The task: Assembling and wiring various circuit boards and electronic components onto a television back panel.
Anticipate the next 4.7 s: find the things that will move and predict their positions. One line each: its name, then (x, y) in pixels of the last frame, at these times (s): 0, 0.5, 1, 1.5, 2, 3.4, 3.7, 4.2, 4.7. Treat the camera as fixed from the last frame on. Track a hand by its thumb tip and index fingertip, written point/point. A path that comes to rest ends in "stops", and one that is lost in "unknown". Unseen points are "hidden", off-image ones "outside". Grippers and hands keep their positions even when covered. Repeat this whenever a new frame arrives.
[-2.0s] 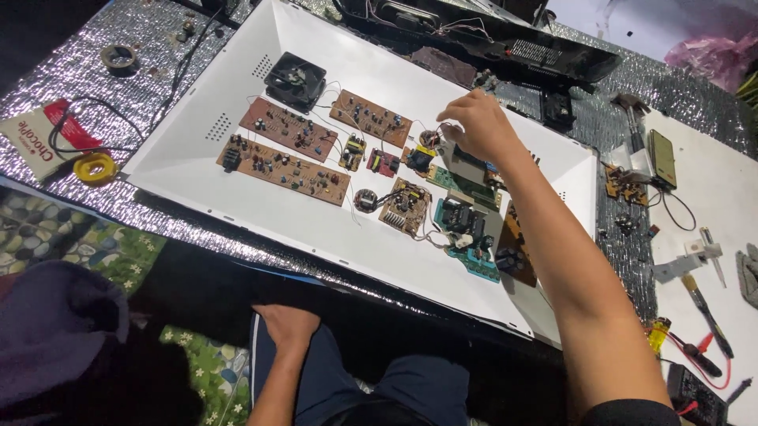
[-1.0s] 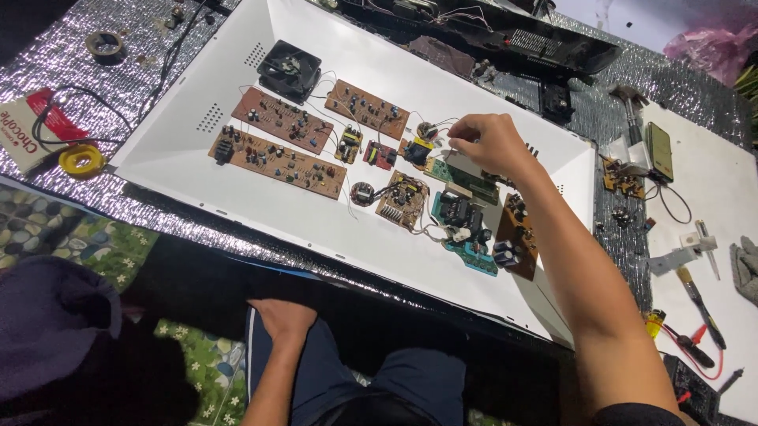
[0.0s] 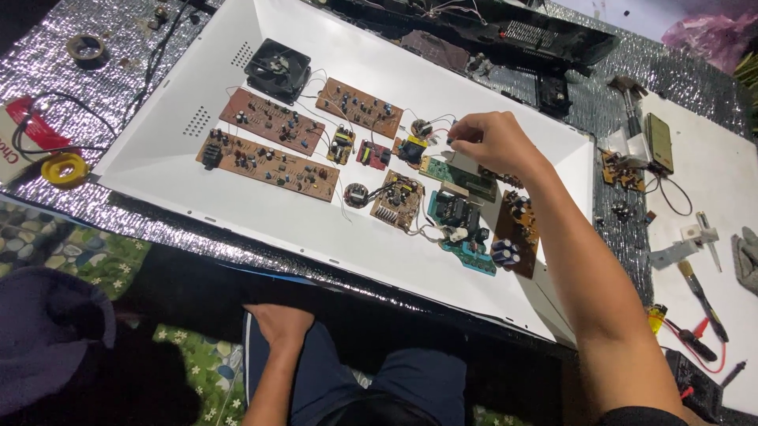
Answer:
short thin white wire: (445, 150) (431, 146) (433, 141) (436, 142) (440, 146) (438, 145) (435, 153) (440, 145) (434, 149)
left hand: (306, 298)/(296, 302) (308, 293)/(299, 297) (307, 297)/(301, 300) (306, 298)/(296, 295) (306, 293)/(299, 294) (392, 276)/(390, 243) (439, 206)/(440, 177) (444, 188)/(456, 154) (439, 192)/(445, 160)
right hand: (453, 147)/(450, 136) (435, 153)/(431, 141) (442, 148)/(438, 134) (437, 175)/(440, 138) (443, 164)/(447, 136) (447, 147)/(444, 140) (445, 152)/(439, 143) (444, 152)/(436, 145) (441, 146)/(436, 144)

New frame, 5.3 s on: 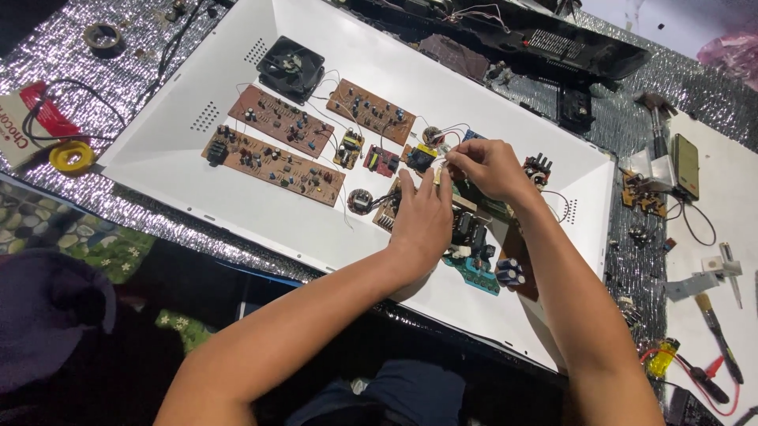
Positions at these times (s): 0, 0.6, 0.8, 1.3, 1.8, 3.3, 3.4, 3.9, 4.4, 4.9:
left hand: (442, 213)/(447, 175) (433, 219)/(436, 192) (433, 222)/(437, 195) (433, 220)/(437, 197) (435, 221)/(437, 203) (427, 227)/(438, 203) (426, 228)/(438, 204) (433, 225)/(439, 201) (430, 218)/(440, 190) (433, 210)/(431, 191)
right hand: (450, 158)/(447, 159) (443, 158)/(440, 159) (450, 156)/(449, 156) (450, 156)/(449, 160) (450, 164)/(448, 167) (444, 162)/(445, 163) (443, 159)/(444, 160) (444, 170)/(444, 172) (443, 179)/(442, 176) (445, 172)/(447, 166)

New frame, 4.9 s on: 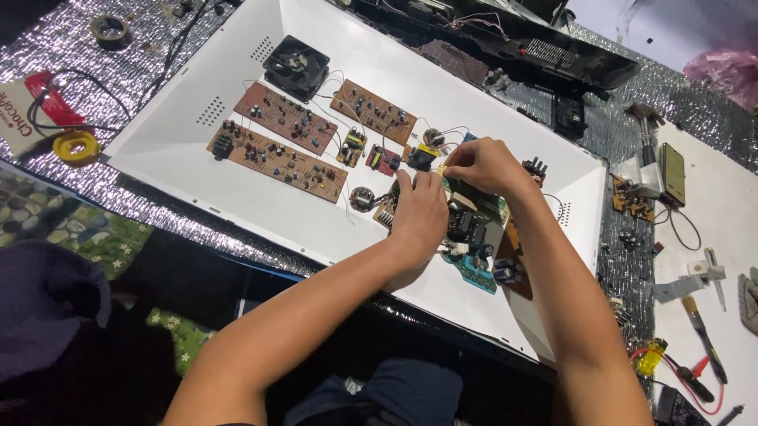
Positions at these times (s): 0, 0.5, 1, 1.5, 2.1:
left hand: (434, 209)/(432, 190) (434, 208)/(431, 191) (428, 202)/(440, 183) (237, 295)/(246, 281) (231, 361)/(231, 354)
right hand: (446, 172)/(448, 166) (448, 175)/(463, 173) (450, 175)/(462, 173) (454, 173)/(455, 175) (448, 178)/(453, 180)

